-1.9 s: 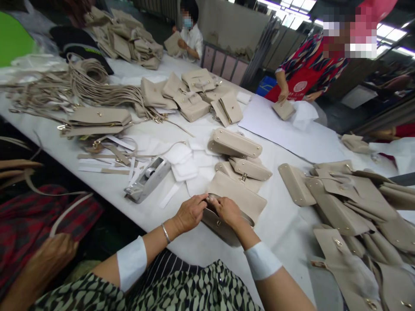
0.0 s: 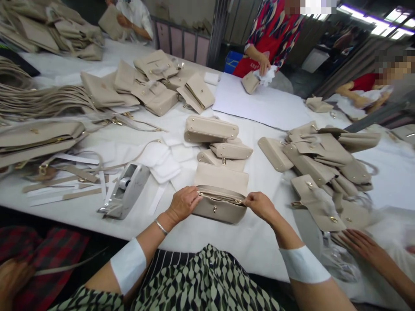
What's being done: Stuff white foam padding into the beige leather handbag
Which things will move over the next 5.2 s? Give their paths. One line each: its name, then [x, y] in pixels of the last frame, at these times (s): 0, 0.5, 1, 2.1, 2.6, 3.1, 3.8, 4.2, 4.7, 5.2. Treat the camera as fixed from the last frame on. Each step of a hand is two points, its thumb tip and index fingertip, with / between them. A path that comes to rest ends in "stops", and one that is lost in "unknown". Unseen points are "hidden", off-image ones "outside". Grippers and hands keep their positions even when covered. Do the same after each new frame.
beige leather handbag with open flap: [220, 197] [226, 193] [216, 183] [218, 184] [218, 184] [218, 184] [225, 193] [225, 192] [226, 194] [222, 200]
white foam padding sheet: [184, 177] [184, 177] [184, 177] [177, 173] [197, 187] [211, 215] [247, 186] [231, 199] [223, 209] [216, 210]
left hand: [201, 198]/[199, 198] [213, 208]/[217, 204] [201, 191]/[201, 188] [151, 165]/[161, 163] [196, 201]/[184, 165] [204, 225]/[209, 211] [209, 199]/[211, 200] [207, 209]/[214, 207] [206, 216]/[211, 215] [205, 216]/[205, 213]
right hand: [245, 203]/[248, 206] [245, 209]/[249, 213] [246, 199]/[248, 195] [222, 188]/[228, 168] [206, 195]/[205, 193] [212, 219]/[217, 200] [252, 189]/[254, 184] [237, 200]/[239, 193] [240, 211]/[230, 209] [229, 210]/[223, 205]

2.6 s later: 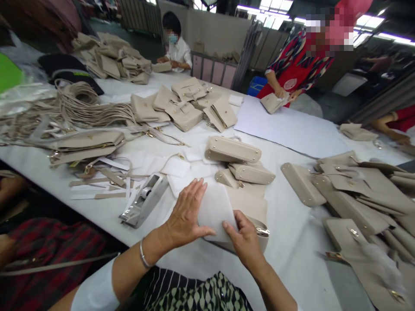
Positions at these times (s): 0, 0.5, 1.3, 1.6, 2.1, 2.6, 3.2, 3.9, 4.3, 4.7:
beige leather handbag with open flap: [248, 223] [248, 223] [248, 228] [247, 226] [249, 229] [244, 235] [248, 230] [255, 235] [253, 231] [252, 230]
white foam padding sheet: [214, 210] [226, 245] [270, 218] [250, 230] [240, 240] [230, 238] [233, 238] [231, 239] [230, 240] [232, 245]
left hand: [214, 228]/[207, 187] [219, 257]/[225, 241] [225, 226]/[227, 228] [222, 237]/[230, 236] [220, 246]/[226, 246] [220, 246]/[220, 241] [224, 230]/[222, 233] [223, 236]/[231, 236] [224, 234]/[232, 232] [226, 235]/[234, 233]
right hand: [224, 223]/[223, 220] [230, 254]/[237, 232] [277, 226]/[279, 219] [258, 235]/[259, 226] [260, 249]/[248, 244] [247, 244]/[240, 236] [247, 250]/[246, 245] unknown

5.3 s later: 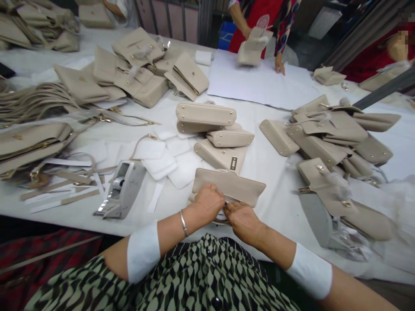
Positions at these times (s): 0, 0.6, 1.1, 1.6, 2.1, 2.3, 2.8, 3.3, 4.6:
beige leather handbag with open flap: [227, 197] [228, 195] [226, 194] [230, 198] [232, 201] [233, 198] [232, 194] [236, 197] [231, 198]
white foam padding sheet: [222, 213] [222, 208] [219, 207] [224, 208] [225, 206] [226, 205] [227, 206] [226, 207] hidden
left hand: [217, 202]/[216, 202] [215, 198]/[215, 201] [208, 198]/[208, 200] [211, 198]/[210, 202] [213, 200]/[211, 204] [217, 202]/[215, 206] [219, 204]/[218, 208] [219, 202]/[219, 205] [214, 198]/[214, 202]
right hand: [232, 215]/[227, 215] [234, 211]/[227, 205] [221, 211]/[223, 216] [219, 213]/[228, 215] [219, 215]/[226, 217] [219, 209]/[230, 212] [235, 217]/[231, 218] [224, 214]/[228, 208] [219, 213]/[216, 214]

